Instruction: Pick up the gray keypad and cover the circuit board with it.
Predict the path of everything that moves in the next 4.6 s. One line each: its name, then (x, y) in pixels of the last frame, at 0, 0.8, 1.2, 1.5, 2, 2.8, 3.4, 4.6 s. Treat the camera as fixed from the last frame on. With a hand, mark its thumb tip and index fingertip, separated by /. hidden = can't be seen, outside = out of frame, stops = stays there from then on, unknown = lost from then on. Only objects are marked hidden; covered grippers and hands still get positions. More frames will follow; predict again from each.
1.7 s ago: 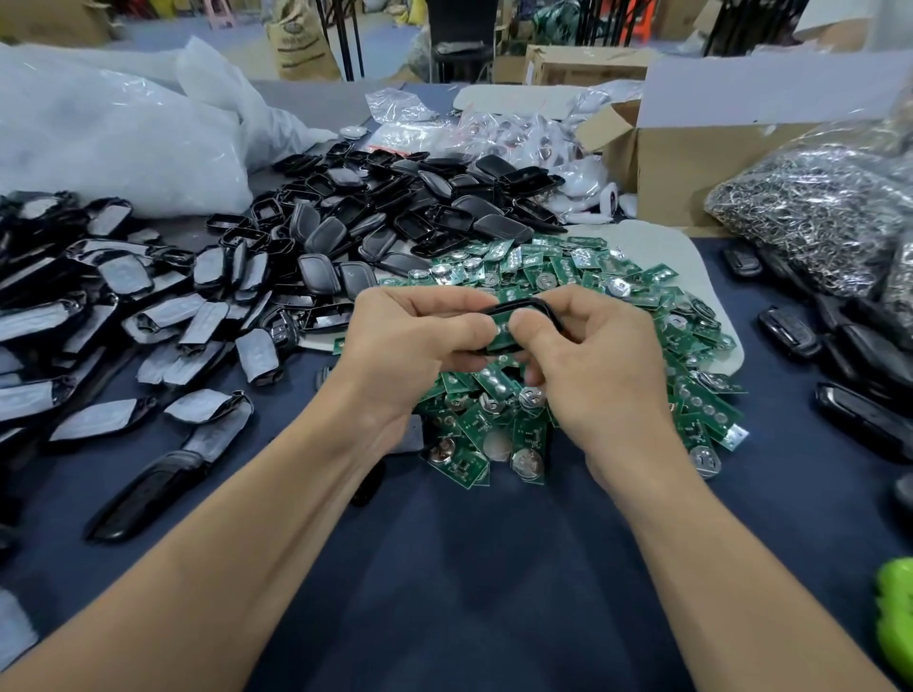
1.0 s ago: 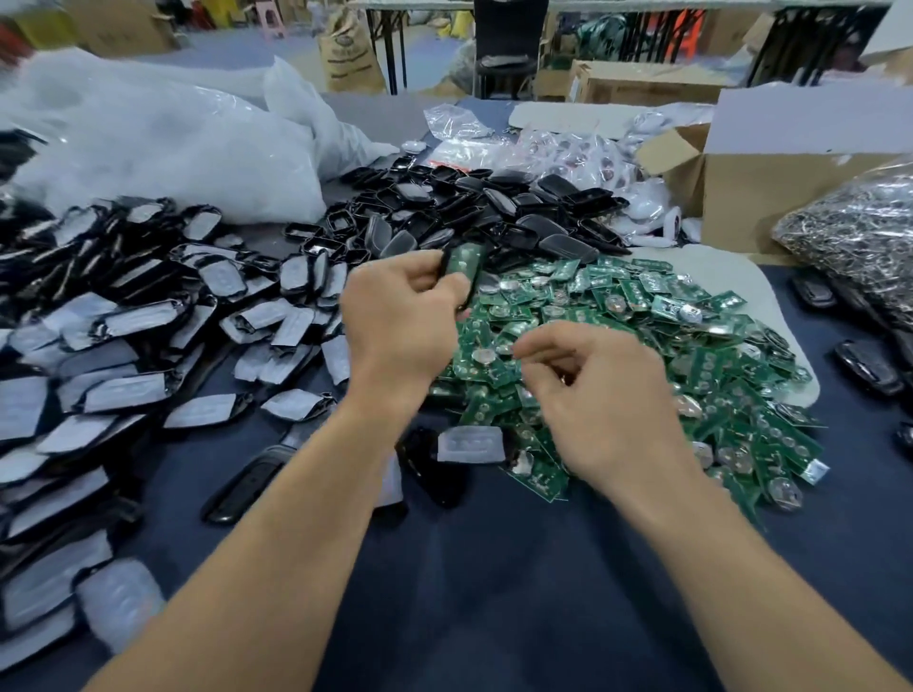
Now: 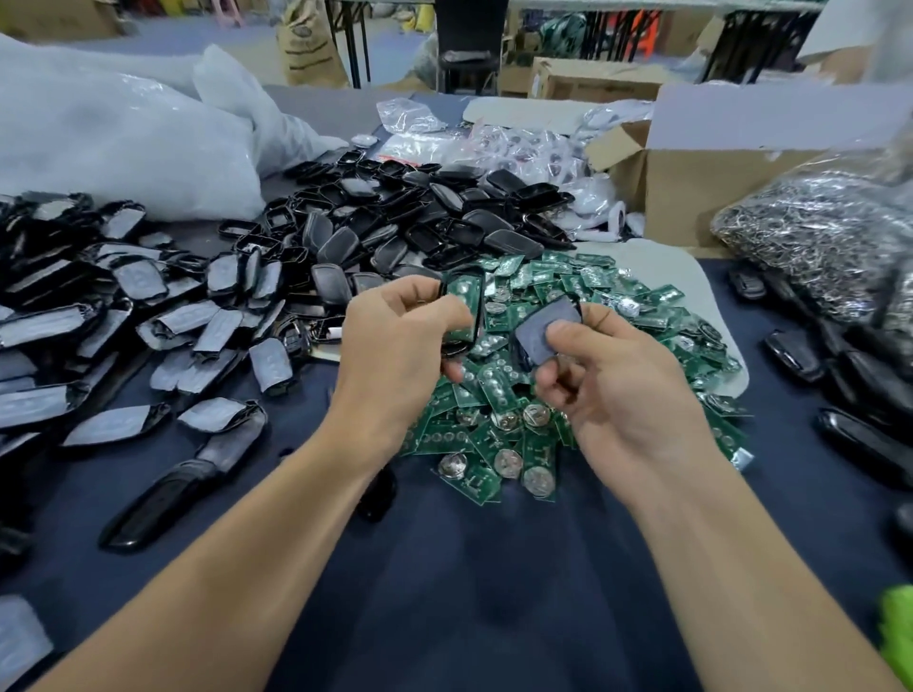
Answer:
black key fob housing: (461, 310) (464, 321) (457, 313) (467, 324) (472, 317) (474, 326) (488, 332) (475, 325)
green circuit board: (462, 302) (462, 312) (456, 302) (467, 314) (472, 306) (476, 317) (489, 327) (477, 318)
black cover with gray keypad: (545, 332) (531, 327) (517, 339) (577, 322) (544, 337) (544, 342) (524, 356) (510, 342)
left hand: (467, 315)/(464, 324) (465, 326)/(473, 314) (464, 323)/(471, 310) (470, 331)/(471, 311) (478, 328)/(487, 313) (477, 334)/(483, 309) (486, 351)/(508, 322) (505, 337)/(508, 317)
right hand: (538, 336)/(556, 323) (527, 345)/(565, 332) (520, 366)/(527, 347) (565, 330)/(589, 316) (540, 358)/(546, 330) (542, 349)/(545, 313) (524, 358)/(528, 326) (504, 358)/(485, 338)

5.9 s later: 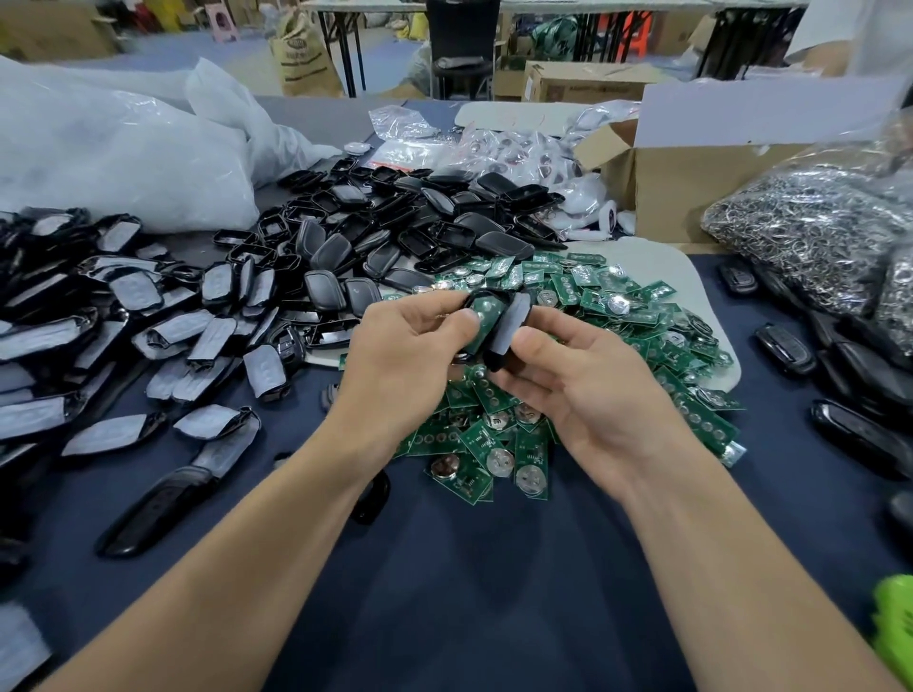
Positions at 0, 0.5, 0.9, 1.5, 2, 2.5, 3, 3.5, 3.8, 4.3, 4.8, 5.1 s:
black key fob housing: (479, 322) (472, 321) (479, 318) (493, 323) (512, 340) (505, 334) (496, 337) (499, 333) (501, 339) (498, 342) (500, 349) (504, 354)
black cover with gray keypad: (506, 330) (512, 328) (519, 325) (515, 332) (519, 338) (513, 334) (510, 337) (507, 333) (508, 339) (504, 342) (504, 349) (507, 354)
left hand: (470, 309)/(478, 290) (468, 324)/(464, 311) (470, 328)/(465, 318) (487, 336)/(496, 317) (491, 352)/(527, 329) (493, 353)/(497, 300) (490, 347)/(494, 298) (499, 354)/(496, 300) (500, 365)/(496, 307) (499, 356)/(495, 306) (470, 321)/(488, 314) (478, 327)/(489, 318)
right hand: (509, 339)/(496, 320) (512, 340)/(502, 314) (517, 337)/(512, 314) (510, 343)/(508, 318) (509, 353)/(507, 322) (493, 364)/(497, 307) (501, 366)/(504, 312) (493, 371)/(503, 314) (490, 378)/(502, 321) (486, 377)/(489, 323) (489, 370)/(495, 289) (495, 367)/(493, 316)

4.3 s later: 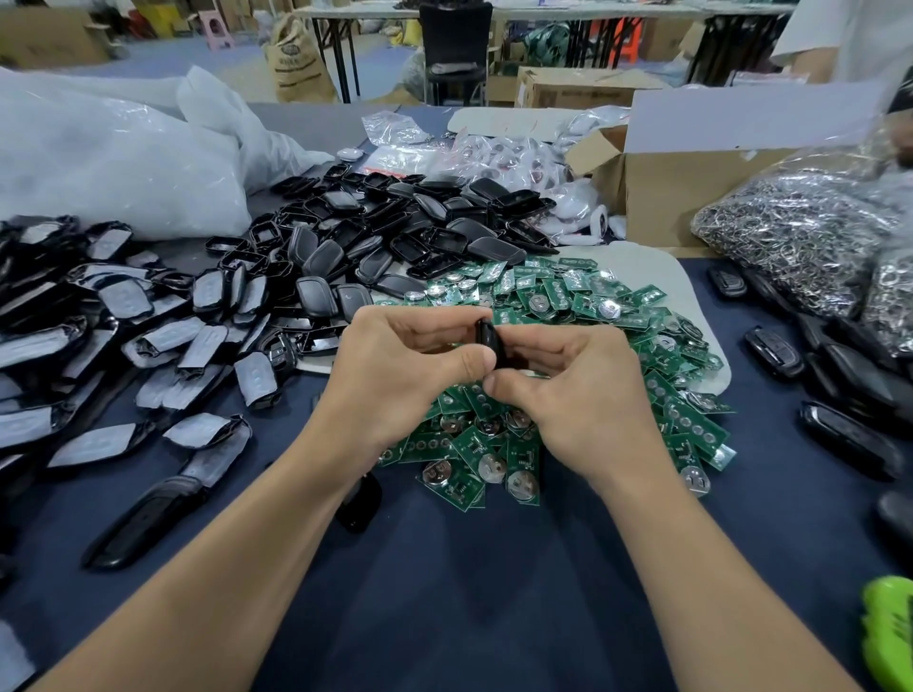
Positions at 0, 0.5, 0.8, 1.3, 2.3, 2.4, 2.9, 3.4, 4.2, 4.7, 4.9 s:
black key fob housing: (489, 347) (492, 354) (496, 358) (496, 352) (498, 358) (496, 349) (514, 355) (505, 336) (495, 344) stops
black cover with gray keypad: (495, 347) (496, 354) (499, 358) (499, 352) (500, 355) (498, 344) (516, 350) (508, 333) (496, 340) stops
left hand: (491, 360)/(486, 310) (462, 325)/(479, 319) (470, 331)/(480, 322) (469, 325)/(478, 316) (483, 336)/(497, 328) (487, 346)/(500, 330) (489, 355)/(510, 311) (503, 339)/(511, 313) (524, 354)/(530, 313) (510, 348)/(527, 325) (507, 349)/(530, 329)
right hand: (478, 381)/(481, 327) (481, 375)/(486, 294) (487, 371)/(485, 321) (486, 367)/(475, 310) (496, 347)/(500, 334) (495, 346)/(499, 332) (501, 354)/(497, 333) (500, 342)/(513, 325) (495, 361)/(494, 339) (489, 371)/(485, 363) (487, 377)/(485, 374)

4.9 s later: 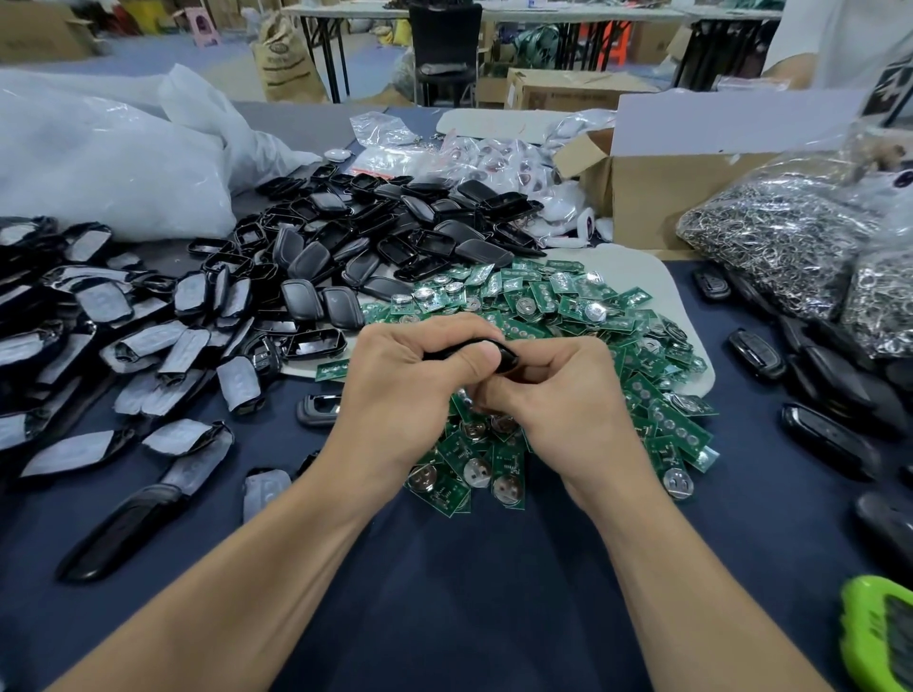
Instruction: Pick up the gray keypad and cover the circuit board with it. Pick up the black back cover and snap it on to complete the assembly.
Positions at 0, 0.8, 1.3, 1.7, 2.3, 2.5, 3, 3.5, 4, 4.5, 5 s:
green circuit board: hidden hidden hidden hidden (477, 387) (476, 376) (479, 317) (516, 325) (491, 354) (497, 343) (491, 324)
black key fob housing: (342, 307) (342, 307) (342, 307) (342, 307) (342, 307) (342, 307) (342, 307) (342, 307) (336, 310) (355, 314) (419, 328)
left hand: (492, 354)/(513, 335) (464, 332)/(475, 326) (443, 312)/(462, 304) (433, 323)/(452, 309) (459, 367)/(471, 349) (453, 358)/(466, 347) (465, 335)/(474, 340) (330, 305)/(325, 267) (306, 310)/(325, 271) (362, 326)/(364, 282) (396, 283)/(418, 333)
right hand: (472, 382)/(471, 379) (489, 348)/(489, 344) (491, 375)/(492, 364) (510, 346)/(520, 310) (489, 374)/(476, 361) (498, 378)/(491, 378) (487, 331)/(471, 323) (527, 327)/(501, 339) (482, 325)/(491, 372) (486, 356)/(493, 330) (486, 337)/(485, 333)

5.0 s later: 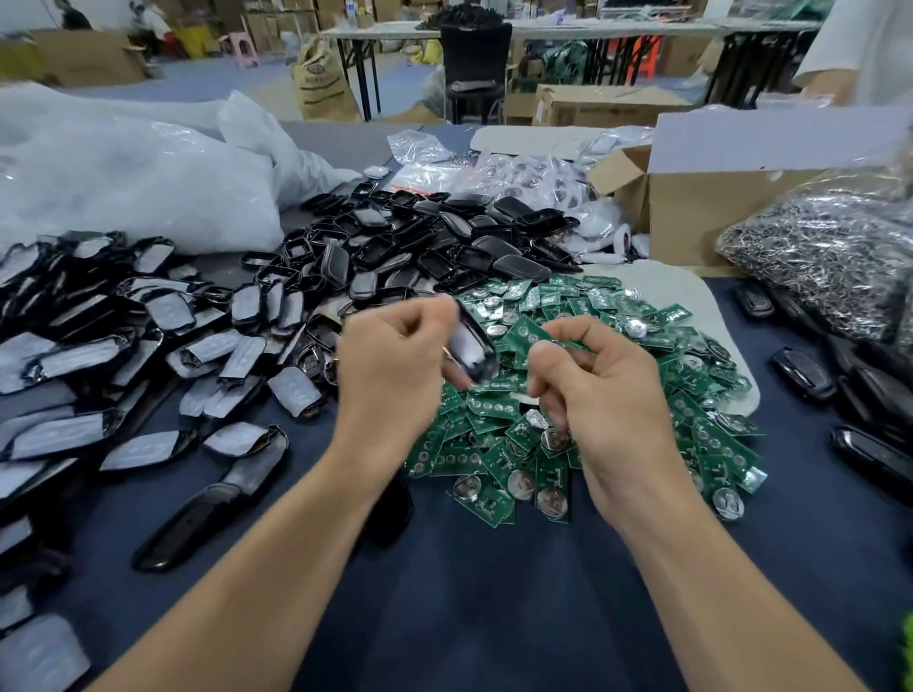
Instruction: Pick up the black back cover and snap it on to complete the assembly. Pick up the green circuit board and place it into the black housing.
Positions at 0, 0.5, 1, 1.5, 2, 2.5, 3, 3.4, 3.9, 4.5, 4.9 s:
green circuit board: (536, 340) (547, 340) (557, 353) (565, 342) (552, 349) (526, 372) (532, 367) (532, 360) (420, 298) (342, 277) (342, 279)
black key fob housing: (468, 342) (521, 345) (513, 348) (515, 353) (510, 347) (502, 381) (521, 377) (528, 365) (418, 304) (341, 285) (338, 288)
black cover with gray keypad: (323, 505) (323, 505) (323, 505) (323, 505) (323, 505) (323, 505) (323, 505) (323, 505) (323, 505) (323, 505) (304, 524)
left hand: (445, 299)/(465, 347) (503, 359)/(522, 326) (497, 353)/(521, 338) (498, 385)/(509, 338) (491, 334)/(529, 331) (506, 348)/(531, 364) (529, 396)/(543, 361) (521, 389)/(526, 351) (426, 321)/(424, 301) (355, 295)/(346, 293) (352, 296)/(341, 293)
right hand: (530, 353)/(532, 348) (547, 346)/(552, 342) (550, 357)/(564, 345) (568, 344)/(567, 338) (549, 352)/(565, 332) (528, 357)/(528, 343) (526, 359)/(534, 344) (522, 360)/(539, 331) (493, 378)/(487, 362) (379, 434)/(376, 421) (302, 541)/(322, 518)

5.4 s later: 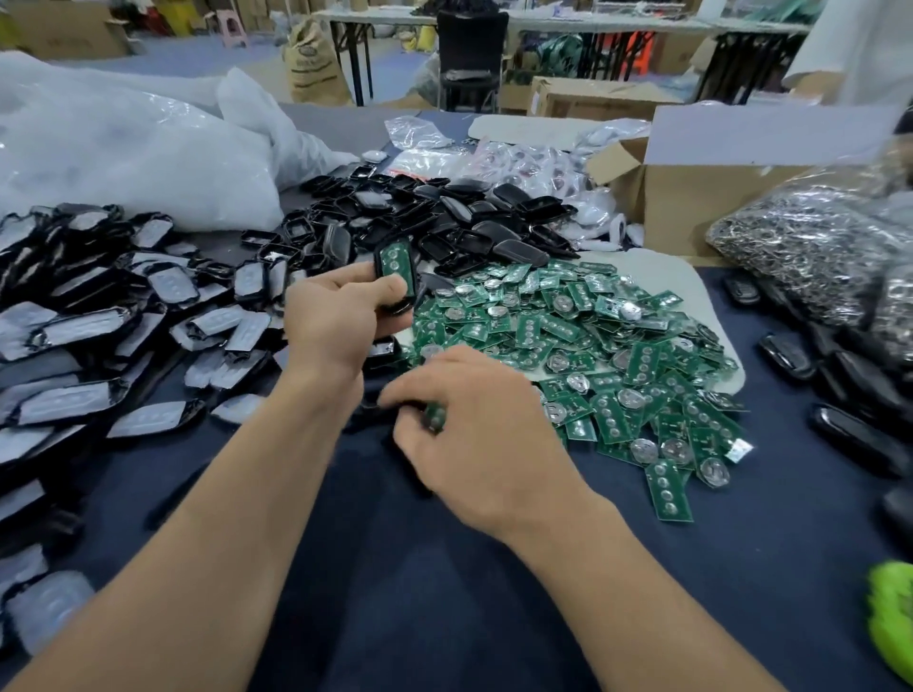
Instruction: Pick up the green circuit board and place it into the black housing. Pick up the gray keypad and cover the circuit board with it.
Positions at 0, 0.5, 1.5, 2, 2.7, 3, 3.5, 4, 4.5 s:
green circuit board: (398, 270) (499, 320) (518, 304) (499, 325) (503, 301) (484, 292) (480, 296) (487, 323) (467, 311)
black key fob housing: (395, 275) (496, 325) (515, 311) (496, 332) (501, 306) (482, 297) (478, 301) (483, 326) (465, 322)
black cover with gray keypad: (385, 414) (518, 349) (523, 340) (533, 361) (534, 334) (538, 340) (549, 359) (557, 356) (547, 358)
left hand: (398, 286)/(398, 277) (491, 340)/(502, 326) (506, 325)/(508, 329) (512, 339)/(498, 316) (497, 301)/(522, 316) (481, 292)/(501, 304) (471, 299)/(486, 305) (480, 321)/(479, 334) (489, 345)/(496, 303)
right hand: (411, 411)/(384, 412) (558, 338)/(536, 319) (566, 335)/(574, 316) (529, 381)/(528, 353) (532, 340)/(532, 315) (545, 344)/(516, 327) (526, 350)/(535, 338) (535, 348)/(539, 335) (549, 356)/(531, 324)

